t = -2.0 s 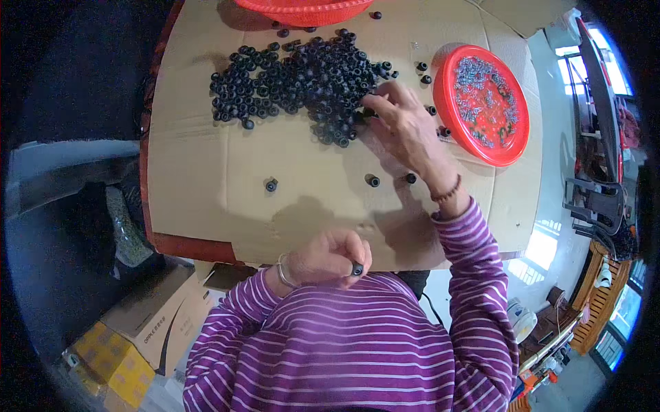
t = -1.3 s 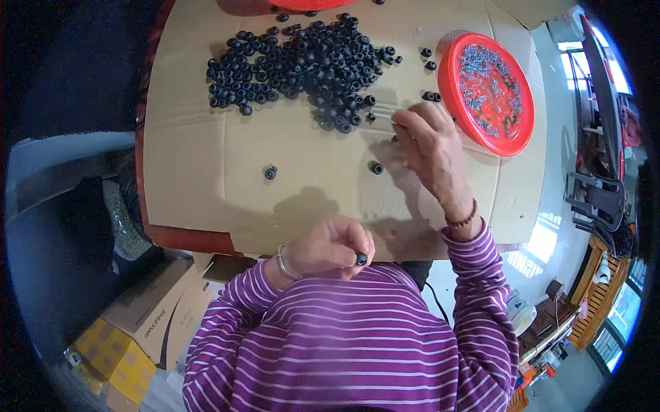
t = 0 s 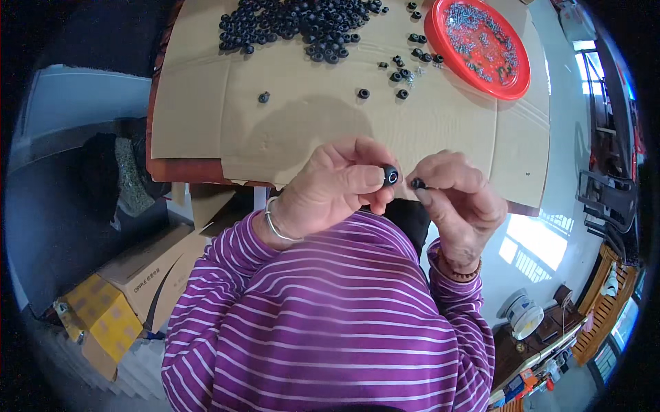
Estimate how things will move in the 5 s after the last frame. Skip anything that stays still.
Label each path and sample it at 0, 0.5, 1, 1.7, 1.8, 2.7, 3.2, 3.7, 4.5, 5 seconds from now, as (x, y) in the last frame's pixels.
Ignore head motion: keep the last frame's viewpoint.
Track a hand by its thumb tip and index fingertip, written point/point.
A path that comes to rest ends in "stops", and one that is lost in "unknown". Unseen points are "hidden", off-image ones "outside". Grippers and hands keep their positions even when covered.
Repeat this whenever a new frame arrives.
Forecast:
black rounded cap: (390, 175) (389, 186) (367, 224) (313, 182) (306, 169) (263, 82) stops
small black plug: (417, 183) (395, 194) hidden hidden hidden hidden hidden hidden hidden hidden
black rounded cap: (363, 94) (363, 94) (363, 94) (363, 94) (363, 94) (368, 98) (371, 130) (368, 153) (376, 176) (374, 175)
small black plug: (383, 65) (383, 65) (383, 65) (383, 65) (383, 65) (399, 94) (412, 143) (409, 164) (397, 184) (389, 178)
left hand: (373, 171)/(388, 160) (370, 189)/(380, 172) (343, 228)/(356, 190) (291, 181)/(292, 155) (265, 122)/(263, 115) (358, 81)/(361, 66) (368, 110)/(385, 94) (370, 152)/(382, 133) (369, 177)/(382, 158) (366, 170)/(378, 151)
right hand: (417, 194)/(431, 176) (396, 200)/(409, 195) (359, 237)/(361, 222) (312, 196)/(305, 169) (333, 149)/(330, 129) (393, 76)/(392, 66) (432, 136)/(429, 124) (426, 173)/(427, 160) (398, 192)/(407, 178) (389, 181)/(402, 173)

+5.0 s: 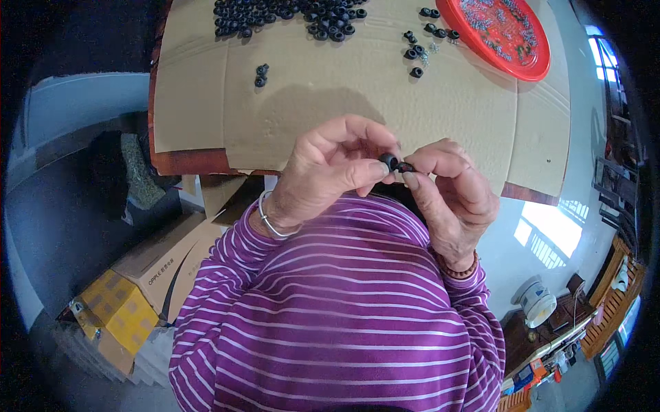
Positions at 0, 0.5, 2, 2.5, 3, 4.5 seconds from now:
black rounded cap: (389, 162) (394, 156) (379, 120) (393, 163) (373, 209) (396, 170)
small black plug: (405, 167) (406, 159) (427, 93) (427, 93) (427, 93) (417, 176)
small metal spring clip: hidden hidden (396, 101) (402, 162) hidden hidden
left hand: (378, 165)/(392, 143) (382, 155)/(392, 136) (354, 96)/(364, 81) (385, 163)/(393, 147) (371, 209)/(378, 199) (371, 171)/(386, 158)
right hand: (405, 177)/(420, 169) (412, 165)/(420, 158) (403, 111)/(405, 101) (409, 174)/(416, 167) (385, 215)/(393, 187) (410, 189)/(424, 177)

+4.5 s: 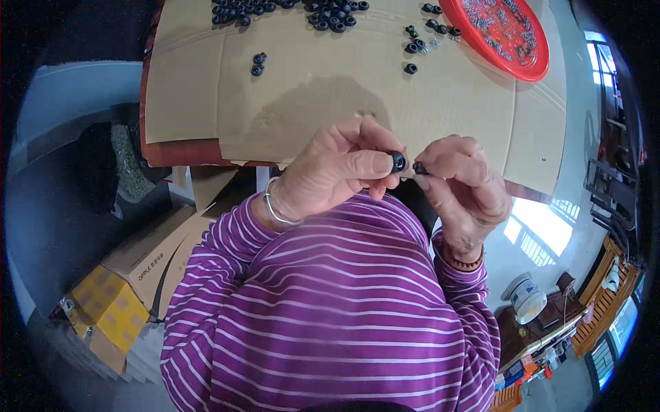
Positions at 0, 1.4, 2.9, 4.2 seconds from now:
black rounded cap: (396, 162) (398, 179) hidden (248, 60)
small black plug: (420, 168) (407, 184) hidden hidden
left hand: (379, 159)/(395, 146) (385, 180)/(394, 166) (254, 42)/(253, 34) (385, 22)/(389, 13)
right hand: (418, 179)/(434, 166) (400, 192)/(421, 179) (432, 41)/(434, 30) (428, 17)/(433, 10)

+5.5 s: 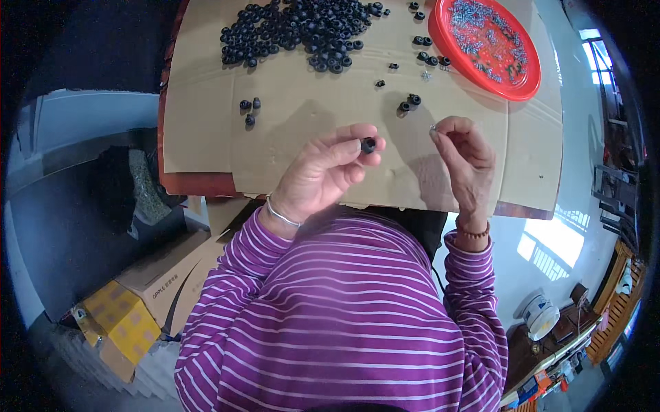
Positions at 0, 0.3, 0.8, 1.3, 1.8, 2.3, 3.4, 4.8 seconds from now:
black rounded cap: (367, 145) (371, 171) (373, 188) (367, 169) (364, 167) (358, 178) (369, 181) (358, 151)
small metal spring clip: (432, 129) (416, 177) (407, 195) (400, 189) (399, 186) (399, 192) (378, 186) (362, 151)
left hand: (349, 145)/(370, 124) (357, 172)/(375, 149) (366, 195)/(372, 167) (361, 178)/(368, 156) (350, 170)/(366, 151) (342, 174)/(365, 163) (357, 178)/(367, 164) (343, 148)/(356, 136)
right hand: (434, 137)/(438, 130) (420, 185)/(422, 177) (408, 206)/(416, 194) (400, 204)/(410, 193) (400, 198)/(407, 188) (400, 203)/(409, 192) (384, 197)/(388, 191) (365, 160)/(371, 153)

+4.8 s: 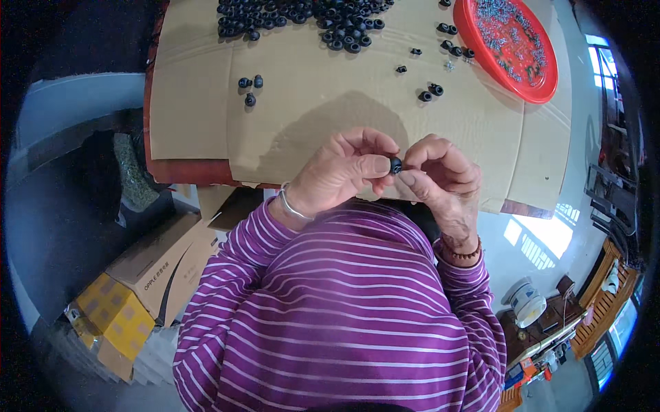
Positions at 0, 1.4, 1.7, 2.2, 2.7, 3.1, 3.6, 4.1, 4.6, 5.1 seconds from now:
black rounded cap: (395, 165) (348, 141) (393, 173) (403, 146) (405, 119) (391, 107) (408, 120) (425, 124) (422, 125) (416, 118)
small metal spring clip: (400, 166) (358, 143) (395, 169) (401, 145) (413, 141) (421, 139) (440, 129) (457, 121) (463, 115) (468, 110)
small black plug: (416, 50) (402, 134) (416, 148) hidden hidden hidden (402, 124) stops
left hand: (378, 161)/(392, 146) (333, 139)/(348, 124) (377, 172)/(390, 156) (388, 150)/(396, 131) (398, 124)/(401, 110) (384, 116)/(385, 99) (401, 126)/(403, 112) (418, 131)/(424, 120) (415, 130)/(419, 121) (410, 126)/(414, 115)
right hand: (402, 176)/(411, 169) (403, 135)/(393, 120) (423, 160)/(418, 151) (423, 134)/(423, 124) (431, 122)/(410, 112) (457, 129)/(421, 113) (494, 141)/(492, 112) (505, 139)/(506, 122) (457, 134)/(462, 123) (466, 123)/(478, 107)

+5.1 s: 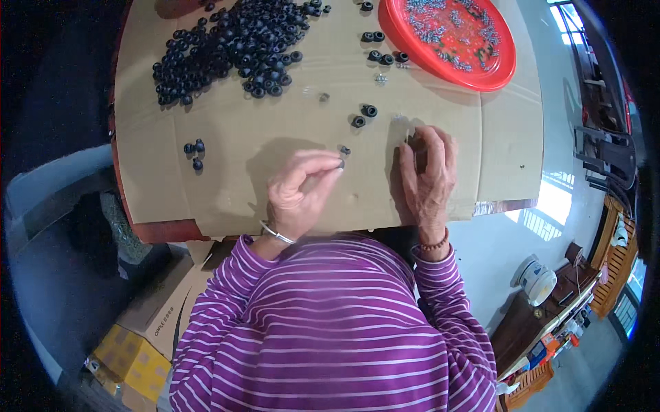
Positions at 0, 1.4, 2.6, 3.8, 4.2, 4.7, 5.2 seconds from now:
black rounded cap: (341, 164) (278, 213) (320, 305) (310, 290) (327, 301) (329, 295) (322, 296)
small metal spring clip: (407, 136) (327, 212) hidden hidden hidden hidden hidden
small black plug: (344, 150) (344, 150) (344, 150) (378, 231) (378, 245) (366, 249) (356, 253)
left hand: (337, 172)/(336, 162) (267, 220)/(268, 200) (316, 309)/(318, 299) (293, 290)/(304, 275) (314, 303)/(323, 287) (317, 300)/(322, 280) (314, 300)/(317, 275)
right hand: (409, 150)/(420, 129) (339, 216)/(333, 209) (324, 316)/(329, 295) (342, 293)/(344, 278) (352, 304)/(354, 297) (342, 298)/(345, 305) (341, 304)/(340, 300)

